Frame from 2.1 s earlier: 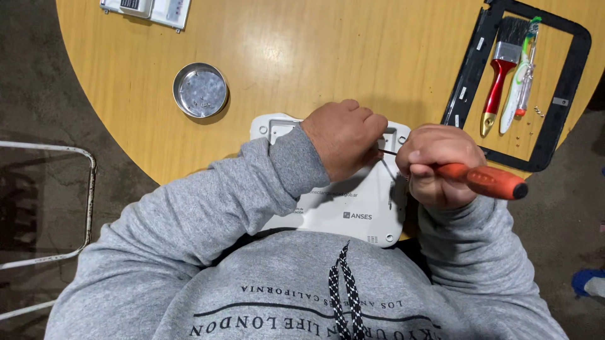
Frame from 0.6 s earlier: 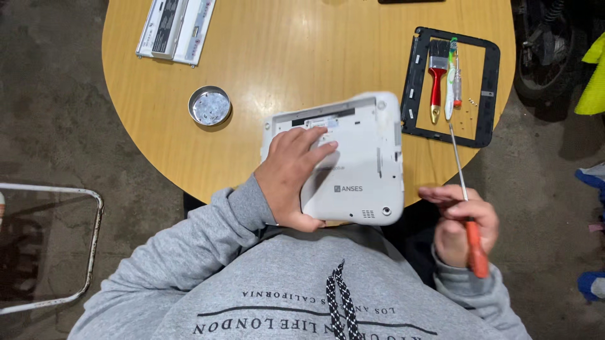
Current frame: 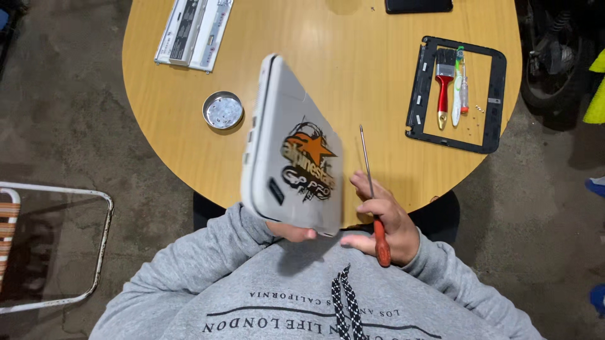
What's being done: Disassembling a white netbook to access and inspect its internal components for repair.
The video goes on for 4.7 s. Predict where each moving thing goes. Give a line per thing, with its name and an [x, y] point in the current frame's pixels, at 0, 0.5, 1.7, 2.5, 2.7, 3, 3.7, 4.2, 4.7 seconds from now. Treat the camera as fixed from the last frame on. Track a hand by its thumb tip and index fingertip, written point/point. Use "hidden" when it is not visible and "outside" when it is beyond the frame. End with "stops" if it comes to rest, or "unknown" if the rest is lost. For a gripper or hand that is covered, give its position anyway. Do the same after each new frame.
white netbook: [295, 151] [317, 169] [324, 175] [323, 175] [323, 175] [323, 177] [325, 180] [324, 174] [324, 173]
orange-handled screwdriver: [375, 210] [388, 218] [423, 220] [424, 222] [423, 222] [424, 220] [429, 218] [438, 218] [437, 218]
left hand: [320, 243]/[296, 148] [289, 233]/[252, 155] [274, 220]/[268, 186] [267, 221]/[257, 175] [262, 217]/[251, 175] [262, 214]/[256, 175] [263, 218]/[256, 177] [248, 216]/[272, 190] [264, 211]/[267, 185]
right hand: [340, 239]/[355, 209] [355, 234]/[367, 210] [394, 241]/[408, 215] [396, 243]/[410, 219] [397, 245]/[410, 220] [392, 243]/[411, 219] [397, 239]/[417, 216] [416, 239]/[432, 219] [419, 238]/[432, 220]

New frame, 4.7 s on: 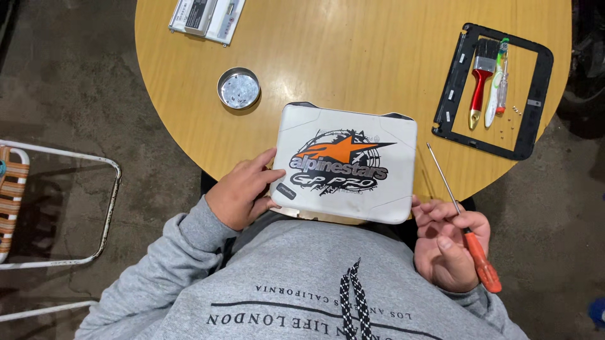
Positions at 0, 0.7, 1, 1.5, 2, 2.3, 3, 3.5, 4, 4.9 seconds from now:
white netbook: [343, 163] [346, 150] [352, 125] [353, 114] stops
orange-handled screwdriver: [463, 225] [466, 225] [461, 227] [457, 225] [468, 224] [465, 217] [424, 180] [387, 128] stops
display cable with connector: hidden hidden [363, 142] [363, 142] [363, 142] [361, 138] [351, 116] [327, 92] [309, 94] [295, 65]
left hand: [275, 197]/[281, 171] [277, 122]/[281, 111] [293, 28]/[283, 56] outside/[292, 33] [318, 131]/[315, 121] [336, 125]/[344, 120] [336, 105]/[334, 102] [323, 101]/[323, 99] [323, 101]/[317, 100] [287, 78]/[281, 65]
right hand: [440, 243]/[458, 226] [461, 246]/[454, 220] [438, 256]/[439, 229] [430, 253]/[425, 232] [447, 251]/[440, 226] [453, 232]/[443, 211] [425, 192]/[419, 168] [426, 191]/[423, 172] [317, 127]/[310, 97] [295, 118]/[304, 70]

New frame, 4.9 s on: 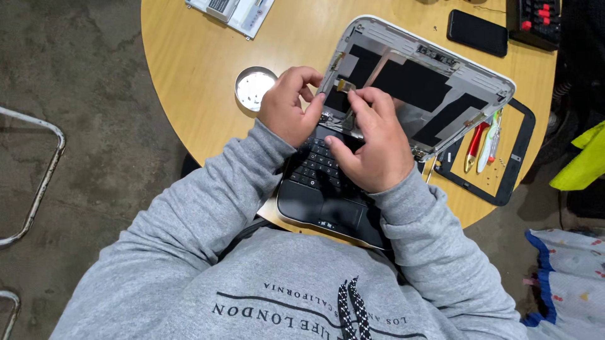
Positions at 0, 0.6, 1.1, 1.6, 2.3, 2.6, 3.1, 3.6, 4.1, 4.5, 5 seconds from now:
display cable with connector: [344, 87] [339, 87] [333, 88] [328, 91] [331, 94] [330, 94] [325, 90] [325, 90] [329, 96] [334, 97] [340, 93]
left hand: [321, 93]/[320, 79] [318, 93]/[318, 82] [318, 88]/[317, 79] [315, 83]/[317, 78] [323, 91]/[324, 80] [321, 93]/[328, 81] [313, 88]/[316, 90] [307, 89]/[313, 86] [311, 90]/[322, 85] [315, 97]/[329, 81] [325, 104]/[330, 89]
right hand: [327, 136]/[348, 92] [318, 141]/[338, 92] [327, 142]/[335, 94] [342, 141]/[332, 92] [361, 134]/[337, 96] [359, 134]/[337, 96] [331, 143]/[328, 94] [326, 143]/[332, 96] [327, 140]/[336, 107] [324, 137]/[337, 93] [330, 135]/[343, 93]

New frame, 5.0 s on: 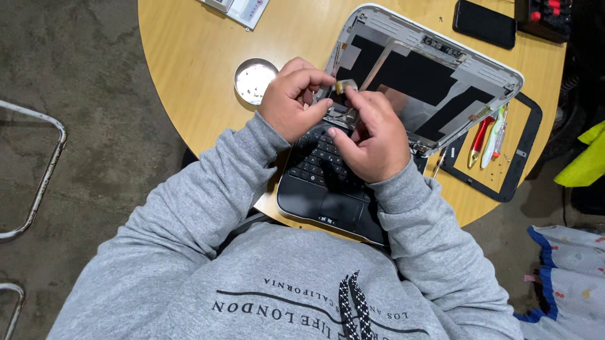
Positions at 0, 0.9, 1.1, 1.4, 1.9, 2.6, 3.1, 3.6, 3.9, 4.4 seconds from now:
display cable with connector: [343, 87] [339, 93] [336, 95] [325, 87] [308, 76] [315, 79] stops
left hand: [328, 98]/[334, 82] [329, 99]/[335, 73] [326, 100]/[327, 89] [314, 98]/[317, 88] [303, 76]/[299, 80] [307, 104]/[308, 76] [314, 121]/[302, 88] [326, 106]/[312, 49] [329, 105]/[315, 46] [323, 101]/[320, 61]
right hand: [333, 129]/[347, 86] [348, 116]/[337, 109] [347, 115]/[336, 110] [336, 120]/[336, 96] [334, 124]/[333, 107] [404, 178]/[404, 160] [426, 231]/[431, 218] [413, 238]/[416, 231] [393, 239]/[395, 222] [329, 192]/[330, 145]

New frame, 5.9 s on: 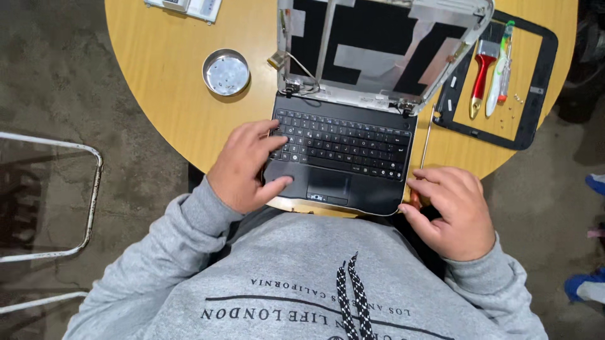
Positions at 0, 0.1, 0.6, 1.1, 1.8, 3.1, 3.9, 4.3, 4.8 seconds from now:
black netbook keyboard: [338, 144] [338, 144] [338, 144] [338, 144] [344, 150] [330, 136] [332, 132] [332, 126] [332, 124]
left hand: [291, 178]/[285, 138] [296, 184]/[290, 144] [305, 192]/[300, 143] [304, 178]/[301, 116] [301, 150]/[304, 105] [266, 105]/[265, 92] [299, 158]/[289, 147] [316, 158]/[316, 143] [310, 151]/[310, 152]
right hand: [400, 207]/[409, 183] [402, 205]/[413, 180] [391, 202]/[400, 163] [385, 180]/[397, 129] [381, 188]/[386, 135] [385, 161]/[381, 143] stops

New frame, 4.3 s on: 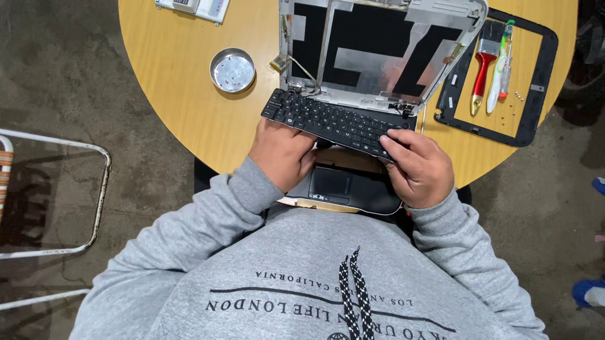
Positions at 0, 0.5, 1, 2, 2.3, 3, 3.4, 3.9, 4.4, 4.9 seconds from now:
black netbook keyboard: [333, 124] [333, 122] [334, 122] [334, 137] [329, 168] [149, 102] [152, 85] [165, 78] [166, 64] [164, 68]
left hand: [316, 154]/[316, 138] [311, 147]/[311, 148] [311, 144]/[313, 143] [332, 172]/[316, 161] [244, 160]/[273, 148] [110, 149]/[100, 136] [124, 126]/[116, 121] [182, 134]/[106, 104] [178, 113]/[124, 88] [185, 119]/[132, 93]
right hand: [385, 153]/[381, 141] [384, 154]/[380, 141] [383, 153]/[379, 140] [394, 172]/[392, 156] [394, 188]/[387, 183] [353, 199]/[347, 190] [354, 199]/[350, 193] [357, 198]/[353, 192] [354, 198]/[350, 192] [365, 196]/[361, 190]

